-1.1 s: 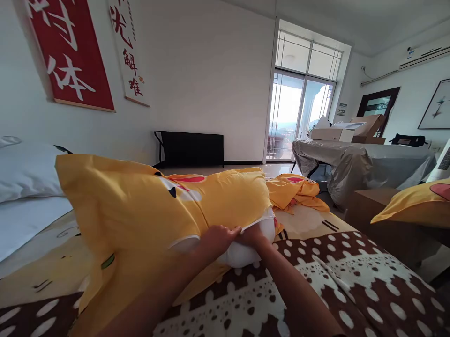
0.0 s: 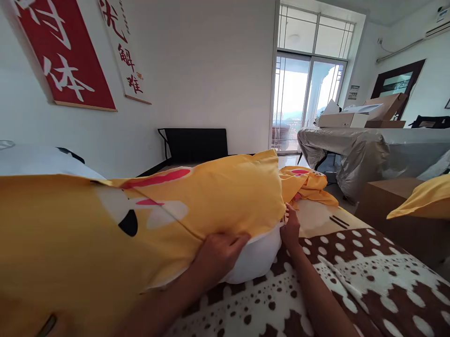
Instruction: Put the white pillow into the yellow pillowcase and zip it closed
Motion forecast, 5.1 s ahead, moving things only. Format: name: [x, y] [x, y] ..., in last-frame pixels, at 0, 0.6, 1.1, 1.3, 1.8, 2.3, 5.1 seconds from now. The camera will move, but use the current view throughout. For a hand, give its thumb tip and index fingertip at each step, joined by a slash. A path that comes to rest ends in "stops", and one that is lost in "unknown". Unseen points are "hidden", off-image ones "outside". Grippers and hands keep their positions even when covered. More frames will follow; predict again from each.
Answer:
white pillow: [252, 257] [233, 223] [229, 215] [230, 212] [228, 207] [248, 198] [180, 329]
yellow cartoon pillowcase: [162, 225] [165, 248] [173, 241] [174, 242] [188, 252] [205, 232] [120, 254]
left hand: [239, 243]/[247, 240] [228, 211]/[233, 202] [227, 248]/[233, 248] [227, 242]/[232, 238] [212, 224]/[208, 228] [201, 187]/[193, 198] unknown
right hand: [282, 215]/[283, 205] [286, 213]/[281, 212] [269, 235]/[265, 236] [257, 246]/[256, 250] [249, 234]/[248, 231] [261, 211]/[265, 217] [243, 250]/[239, 249]

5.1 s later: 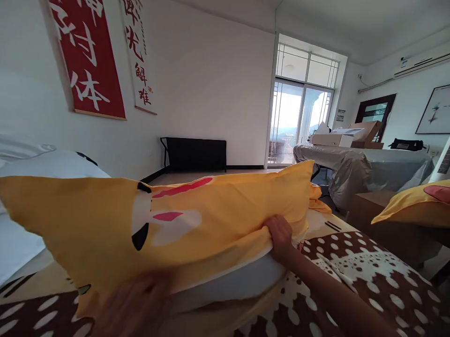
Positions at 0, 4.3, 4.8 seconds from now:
white pillow: [229, 281] [224, 272] [247, 243]
yellow cartoon pillowcase: [183, 229] [190, 205] [211, 196]
right hand: [267, 230]/[262, 232] [315, 144]/[316, 147] unknown

